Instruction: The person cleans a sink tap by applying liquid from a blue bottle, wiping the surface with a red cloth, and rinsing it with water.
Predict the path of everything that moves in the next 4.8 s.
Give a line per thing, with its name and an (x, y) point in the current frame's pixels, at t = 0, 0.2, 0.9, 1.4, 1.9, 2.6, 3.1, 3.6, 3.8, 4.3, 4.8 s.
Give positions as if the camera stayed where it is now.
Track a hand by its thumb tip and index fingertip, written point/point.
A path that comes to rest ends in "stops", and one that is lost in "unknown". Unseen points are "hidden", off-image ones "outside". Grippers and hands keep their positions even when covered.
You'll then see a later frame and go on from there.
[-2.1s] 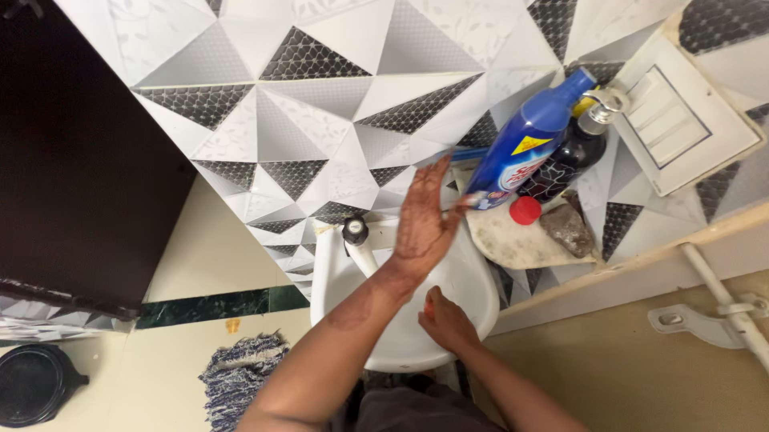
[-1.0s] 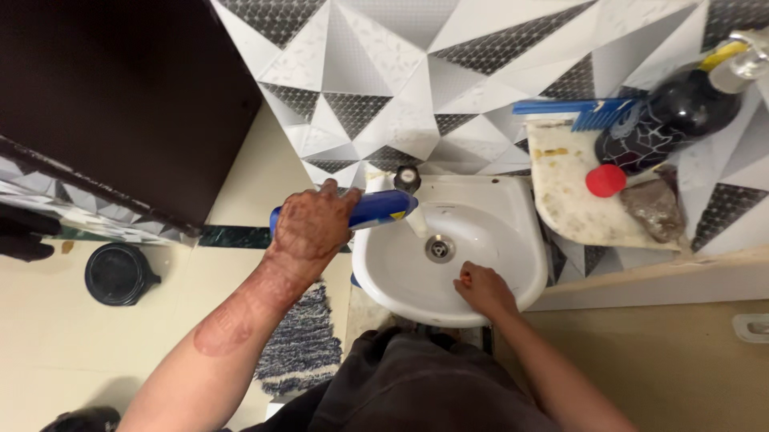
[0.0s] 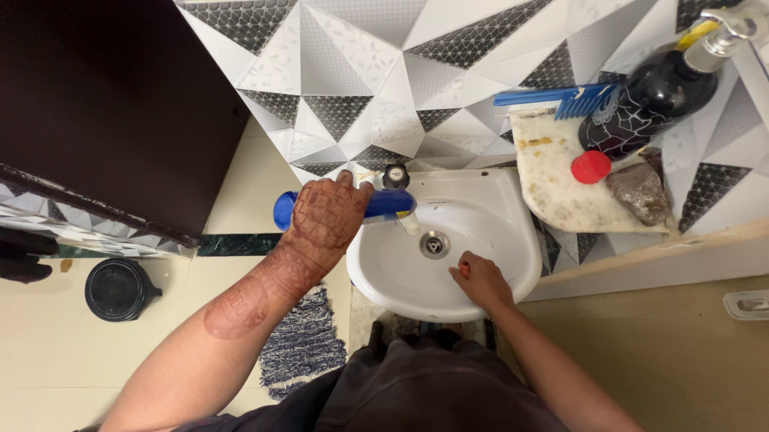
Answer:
blue cleaner bottle: (347, 206) (353, 211) (424, 206) (633, 94) (603, 100) (566, 109) stops
small red-orange cloth: (464, 270) (462, 270) (433, 258) (416, 251) (410, 256) (407, 205) (413, 203) (393, 207) (395, 205) (406, 231) (400, 229)
left hand: (350, 210)/(358, 192) (360, 228)/(363, 188) (417, 253)/(399, 204) (588, 159)/(568, 109) (563, 177)/(525, 125) (396, 254)/(376, 228) (394, 229)/(391, 206) (398, 236)/(400, 213) (400, 230)/(399, 206) (406, 244)/(407, 228) (405, 245)/(402, 228)
right hand: (451, 271)/(464, 274) (454, 236)/(454, 253) (412, 244)/(417, 228) (414, 241)/(417, 237) (417, 249)/(412, 248) (409, 202)/(412, 201) (407, 210)/(411, 207) (412, 232)/(405, 220) (415, 216)/(405, 205) (422, 236)/(415, 229) (422, 236)/(413, 227)

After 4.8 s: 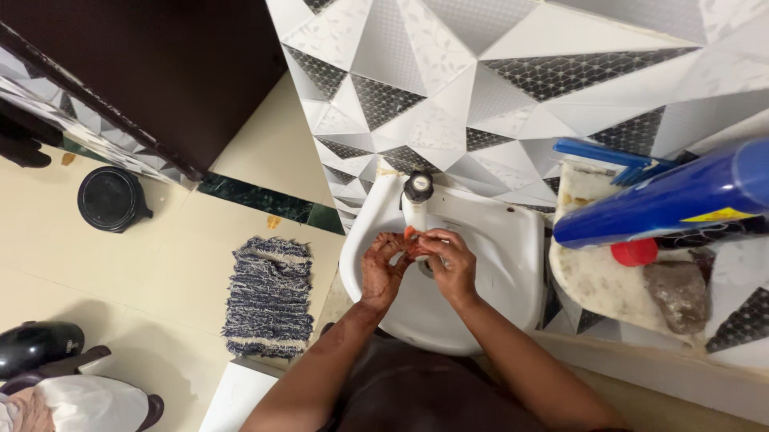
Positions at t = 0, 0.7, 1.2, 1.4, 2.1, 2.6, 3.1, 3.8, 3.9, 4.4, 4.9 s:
small red-orange cloth: (412, 241) (439, 239) (410, 289) (420, 277) (418, 239) (419, 262) (416, 249) (411, 223) (410, 227) (416, 227) (411, 219)
left hand: (412, 259)/(414, 242) (431, 258)/(445, 244) (398, 301)/(408, 280) (392, 280)/(393, 268) (414, 255)/(416, 234) (408, 276)/(412, 268) (411, 292)/(401, 283) (411, 252)/(418, 232) (408, 263)/(416, 240) (418, 260)/(425, 240) (409, 245)/(414, 216)
right hand: (432, 254)/(426, 243) (441, 257)/(439, 246) (422, 293)/(420, 277) (443, 276)/(436, 266) (432, 249)/(431, 239) (422, 269)/(423, 265) (413, 293)/(415, 291) (424, 244)/(426, 230) (424, 249)/(424, 236) (431, 248)/(428, 241) (424, 225)/(419, 211)

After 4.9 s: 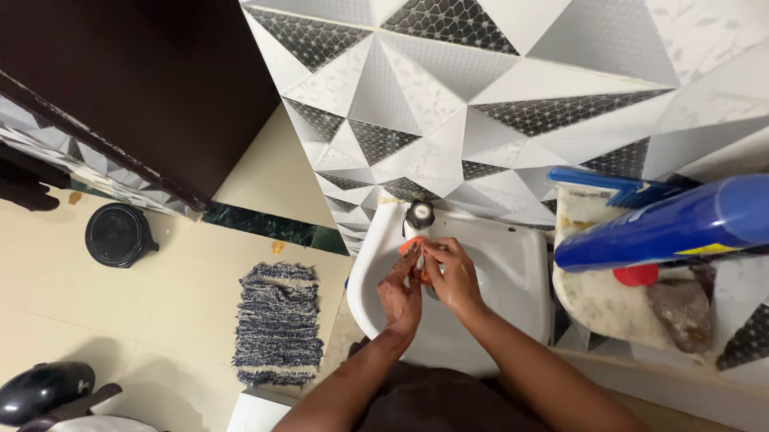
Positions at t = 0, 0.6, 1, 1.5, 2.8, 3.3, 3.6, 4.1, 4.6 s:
left hand: (413, 272)/(416, 243) (420, 273)/(421, 253) (419, 259)/(420, 241) (425, 262)/(423, 244) (422, 262)/(408, 230) (420, 273)/(412, 239) (422, 262)/(413, 229) (414, 268)/(407, 247) (405, 246)/(400, 240)
right hand: (426, 251)/(421, 237) (431, 258)/(420, 241) (429, 249)/(422, 236) (431, 245)/(420, 230) (433, 266)/(431, 242) (430, 264)/(430, 240) (432, 262)/(431, 238) (423, 264)/(421, 243) (426, 233)/(430, 228)

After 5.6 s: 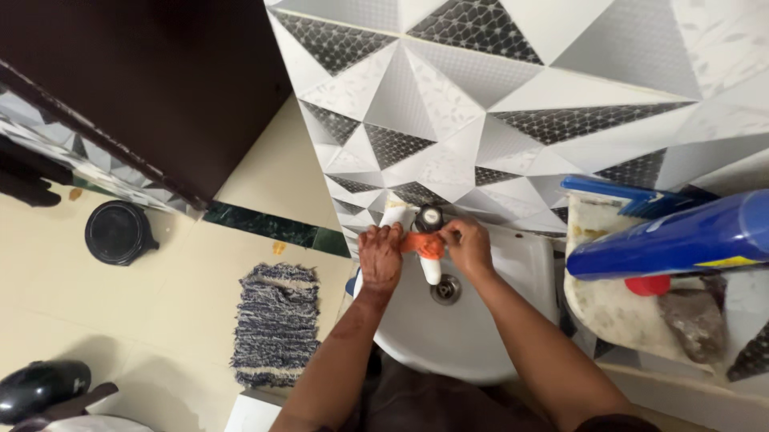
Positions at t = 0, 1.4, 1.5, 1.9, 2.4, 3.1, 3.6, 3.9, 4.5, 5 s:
small red-orange cloth: (425, 245) (429, 267) (430, 260) (423, 237) (417, 236) (427, 236) (428, 234) (426, 231) (417, 232) (425, 236)
left hand: (397, 236)/(398, 226) (397, 264)/(403, 250) (397, 258)/(404, 246) (395, 235)/(401, 224) (397, 224)/(398, 214) (395, 229)/(393, 215) (400, 216)/(398, 212) (404, 219)/(397, 210) (390, 216)/(382, 206) (395, 217)/(392, 211)
right hand: (446, 229)/(447, 228) (450, 253)/(444, 246) (449, 247)/(442, 242) (441, 230)/(442, 227) (442, 231)/(443, 229) (453, 227)/(453, 225) stops

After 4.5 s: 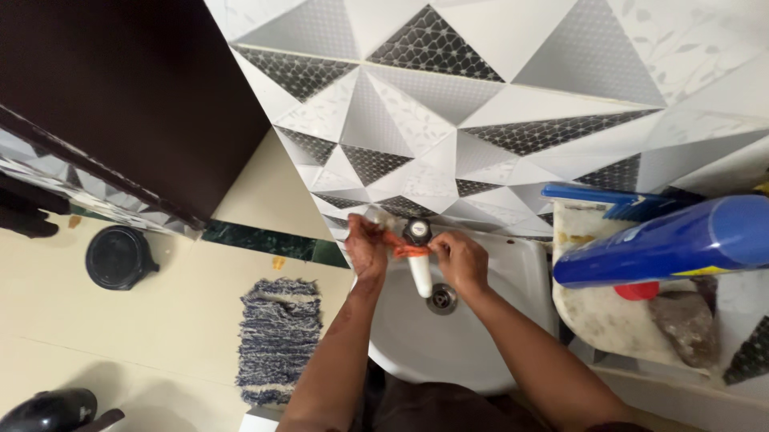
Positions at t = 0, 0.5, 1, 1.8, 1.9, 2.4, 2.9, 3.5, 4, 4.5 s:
small red-orange cloth: (410, 248) (418, 252) (416, 255) (426, 326) (426, 329) (430, 305) (420, 302) (423, 304) (427, 305) (432, 296)
left hand: (382, 234)/(373, 225) (388, 234)/(384, 229) (386, 256)/(377, 252) (413, 318)/(417, 311) (412, 321)/(419, 315) (398, 316)/(400, 299) (404, 299)/(416, 283) (406, 304)/(408, 284) (417, 312)/(408, 281) (404, 315)/(411, 295)
right hand: (436, 242)/(439, 242) (440, 241)/(442, 240) (447, 249)/(452, 247) (431, 300)/(422, 297) (431, 305)/(416, 306) (434, 298)/(434, 293) (428, 294)/(428, 281) (432, 291)/(426, 286) (432, 297)/(428, 292) (445, 295)/(440, 287)

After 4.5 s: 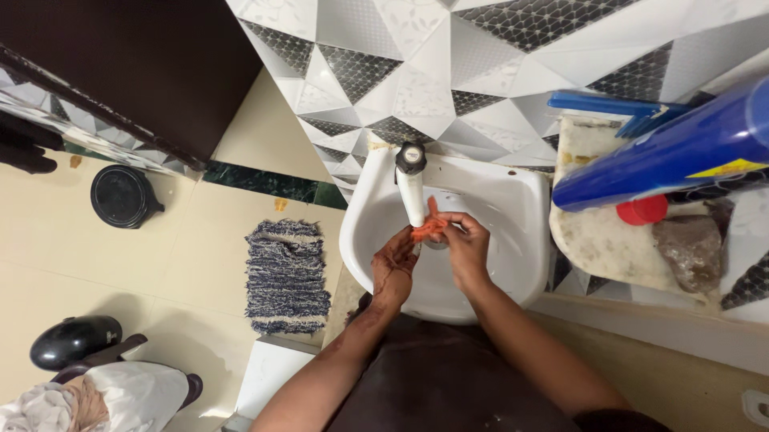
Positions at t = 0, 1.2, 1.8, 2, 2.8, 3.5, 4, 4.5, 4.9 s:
small red-orange cloth: (430, 226) (428, 207) (418, 215) (421, 206) (417, 208) (427, 207) (421, 193) (425, 190) (425, 183)
left hand: (402, 245)/(409, 225) (401, 222)/(416, 222) (401, 227)/(406, 213) (391, 223)/(395, 215) (392, 223)/(405, 216) (389, 227)/(404, 215) (409, 213)/(414, 200) (416, 215)/(418, 198) (419, 212)/(423, 197)
right hand: (444, 223)/(438, 215) (435, 209)/(429, 198) (420, 223)/(417, 210) (423, 210)/(417, 197) (434, 223)/(418, 209) (432, 215)/(426, 201) (423, 207)/(422, 197) (427, 203)/(424, 194) (427, 192)/(426, 184)

